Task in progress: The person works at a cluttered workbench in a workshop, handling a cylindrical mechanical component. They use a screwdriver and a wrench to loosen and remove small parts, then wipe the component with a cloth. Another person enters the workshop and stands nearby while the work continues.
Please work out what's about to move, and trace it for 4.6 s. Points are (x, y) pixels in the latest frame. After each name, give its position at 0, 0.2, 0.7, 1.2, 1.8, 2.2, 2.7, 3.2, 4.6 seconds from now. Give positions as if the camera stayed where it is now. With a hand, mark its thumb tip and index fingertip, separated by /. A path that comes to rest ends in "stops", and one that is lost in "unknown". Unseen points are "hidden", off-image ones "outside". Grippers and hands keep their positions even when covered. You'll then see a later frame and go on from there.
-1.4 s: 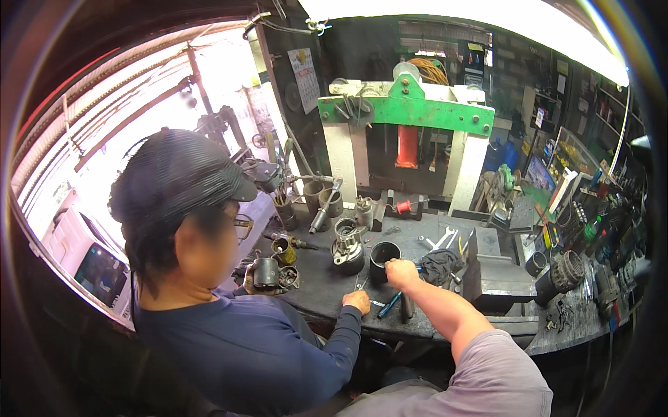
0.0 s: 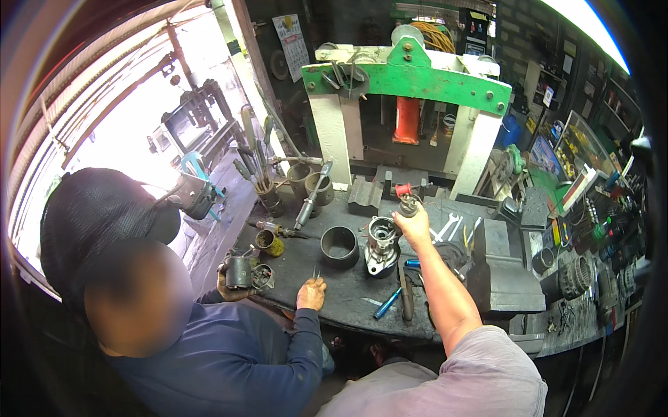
dark metal cylindrical sleeve: (339, 248) (339, 248) (339, 248) (340, 268) (518, 415) outside hidden (618, 340) (624, 300)
grey starter motor: (606, 296) (606, 296) (606, 296) (606, 296) (606, 296) (606, 296) (606, 296) (595, 295) (592, 293)
left hand: (324, 289)/(323, 289) (328, 285)/(327, 283) (344, 309)/(343, 309) (320, 297)/(316, 296) (351, 269)/(340, 264) (483, 295)/(475, 283) (567, 353)/(564, 344) (606, 303)/(607, 288) (596, 286)/(585, 280)
right hand: (392, 213)/(400, 204) (393, 218)/(405, 201) (345, 255)/(345, 237) (330, 289)/(338, 282) outside outside unknown

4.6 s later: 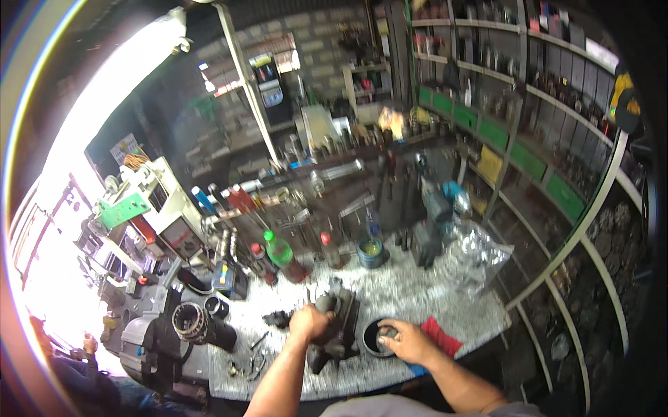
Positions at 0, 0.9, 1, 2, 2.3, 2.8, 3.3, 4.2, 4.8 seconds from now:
dark metal cylindrical sleeve: (380, 338) (390, 329) (390, 329) hidden hidden hidden hidden hidden hidden
grey starter motor: (334, 325) (325, 327) (326, 325) (371, 328) stops
red and blue cloth: (434, 342) (434, 342) (434, 342) (434, 342) (434, 342) (424, 346) (426, 346) (357, 272) (311, 365)
left hand: (334, 316)/(310, 312) (332, 353)/(311, 338) (336, 354)/(313, 340) (361, 349)/(345, 326) (343, 376)/(322, 361) (327, 389)/(315, 381) (347, 374)/(326, 353) (393, 334)/(383, 306) (332, 389)/(327, 367)
right hand: (379, 339)/(379, 325) (335, 300)/(327, 297) (338, 303)/(330, 291) (376, 342)/(397, 299) (413, 343)/(422, 310) (424, 334)/(429, 334) (424, 338)/(434, 334) (435, 358)/(392, 283) (418, 352)/(421, 323)

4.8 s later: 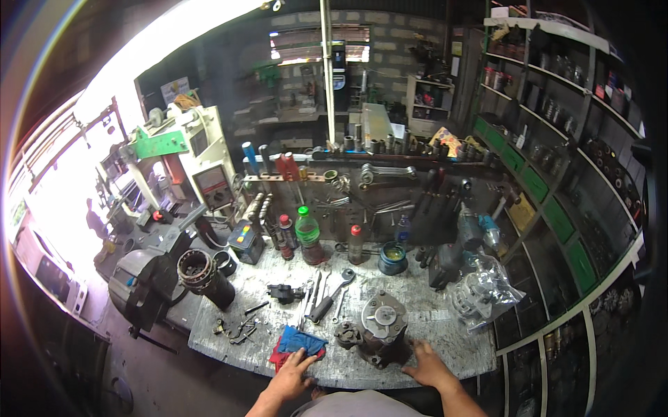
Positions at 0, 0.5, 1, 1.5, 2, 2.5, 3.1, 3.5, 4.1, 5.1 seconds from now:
grey starter motor: (379, 328) (379, 328) (379, 328) (379, 328) (379, 328) (379, 328) (379, 328) (379, 328) (381, 346) (390, 348)
T-shaped socket wrench: hidden hidden hidden hidden hidden (353, 200) (373, 219) (375, 316) (404, 311) (384, 348)
left hand: (310, 377)/(314, 354) (321, 355)/(320, 333) (305, 375)/(298, 355) (285, 398)/(270, 382) (272, 390)/(262, 376) (283, 399)/(274, 387) (290, 394)/(279, 380) (336, 371)/(320, 337) (367, 355)/(362, 325) (392, 340)/(393, 323)
right hand: (404, 367)/(416, 339) (416, 370)/(428, 347) (421, 268)/(420, 259) (373, 225)/(370, 221) (353, 207)/(356, 210) (357, 202)/(359, 203) (387, 223)/(387, 217) (406, 318)/(414, 299) (396, 317)/(392, 313) (382, 356)/(365, 335)

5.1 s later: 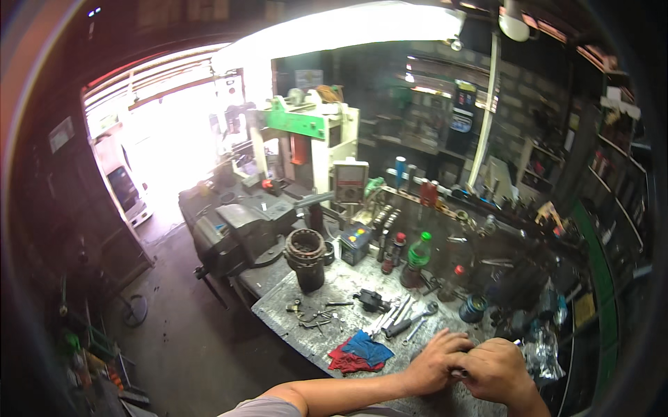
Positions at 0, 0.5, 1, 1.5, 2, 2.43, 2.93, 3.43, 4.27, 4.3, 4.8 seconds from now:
grey starter motor: (449, 381) (458, 368) (455, 364) (449, 376) hidden hidden hidden hidden hidden hidden (453, 369)
T-shaped socket wrench: (464, 371) (487, 348) (470, 358) (471, 354) (468, 354) (496, 335) (481, 343) (485, 330) (471, 357) (470, 358) (485, 370)
left hand: (460, 372)/(470, 357) (470, 368)/(472, 358) (457, 375)/(469, 351) (469, 368)/(479, 334) (467, 368)/(481, 338) (469, 375)/(479, 343) (472, 372)/(484, 349) (470, 373)/(479, 356) (467, 370)/(485, 338) (466, 371)/(484, 337) (461, 373)/(477, 340)
right hand: (458, 378)/(457, 355) (491, 350)/(496, 320) (482, 368)/(480, 356) (467, 358)/(473, 336) (460, 352)/(471, 351) (456, 373)/(473, 368) (483, 361)/(478, 354) (479, 329)/(469, 327) (448, 368)/(458, 349) (446, 370)/(458, 356) (474, 369)/(466, 374)

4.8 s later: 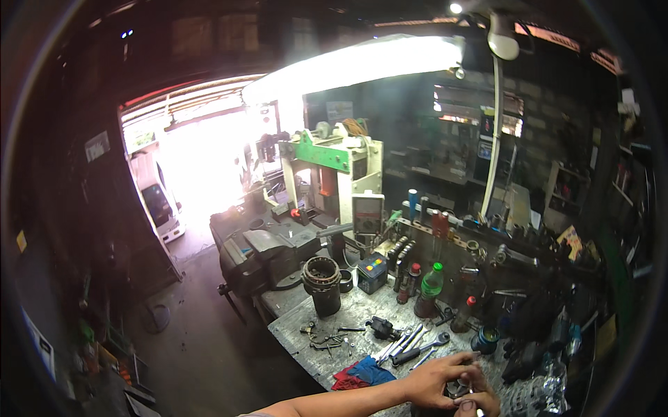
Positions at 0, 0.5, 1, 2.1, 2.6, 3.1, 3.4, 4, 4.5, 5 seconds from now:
grey starter motor: (449, 398) (449, 401) (436, 403) (436, 403) (433, 405) (438, 402) (443, 400) (432, 405) stops
T-shaped socket wrench: (475, 401) (478, 389) (480, 388) (474, 385) (478, 380) (471, 393) (481, 382) (476, 382) (470, 381) (484, 379)
left hand: (455, 403)/(476, 371) (455, 406)/(462, 377) (457, 409)/(480, 369) (452, 410)/(474, 372) (455, 408)/(482, 364) stops
right hand: (463, 399)/(455, 403) (485, 361)/(476, 360) (461, 380)/(463, 370) (472, 393)/(466, 392) (459, 387)/(463, 384) (452, 395)/(463, 389) (471, 398)/(464, 396) (472, 369)/(464, 367) (463, 396)/(458, 390) (499, 373)/(478, 372)

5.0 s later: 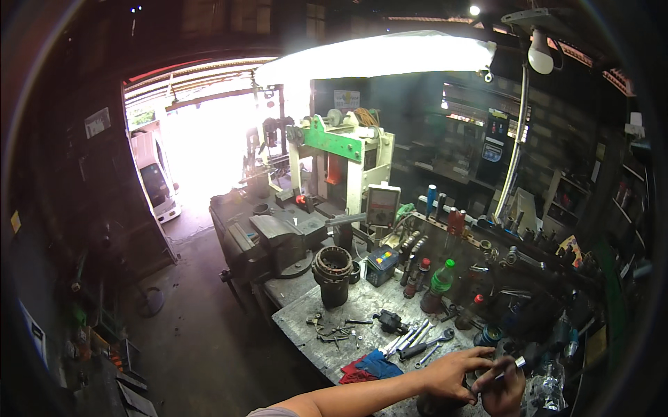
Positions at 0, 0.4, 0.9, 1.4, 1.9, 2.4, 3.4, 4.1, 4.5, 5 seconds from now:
grey starter motor: (444, 399) (444, 399) (445, 398) (442, 399) (464, 386) (464, 386) (456, 390) (464, 387) stops
T-shaped socket wrench: (498, 373) (494, 371) (493, 374) (492, 373) (501, 340) (492, 340) (491, 359) (500, 340) (508, 351) (504, 347)
left hand: (468, 400)/(493, 360) (470, 403)/(492, 356) (470, 401)/(493, 361) (468, 400)/(495, 356) (470, 401)/(490, 343) (473, 398)/(485, 345) (471, 394)/(492, 345) (467, 396)/(486, 357) (468, 401)/(489, 362) (461, 401)/(488, 354)
right hand: (512, 368)/(493, 367) (480, 376)/(482, 370) (482, 389)/(489, 371) (479, 376)/(477, 379) (502, 352)/(506, 347) (495, 348)/(501, 345) (499, 361)/(504, 357) (475, 345)/(494, 348) (486, 364)/(499, 360) (503, 353)/(499, 357)

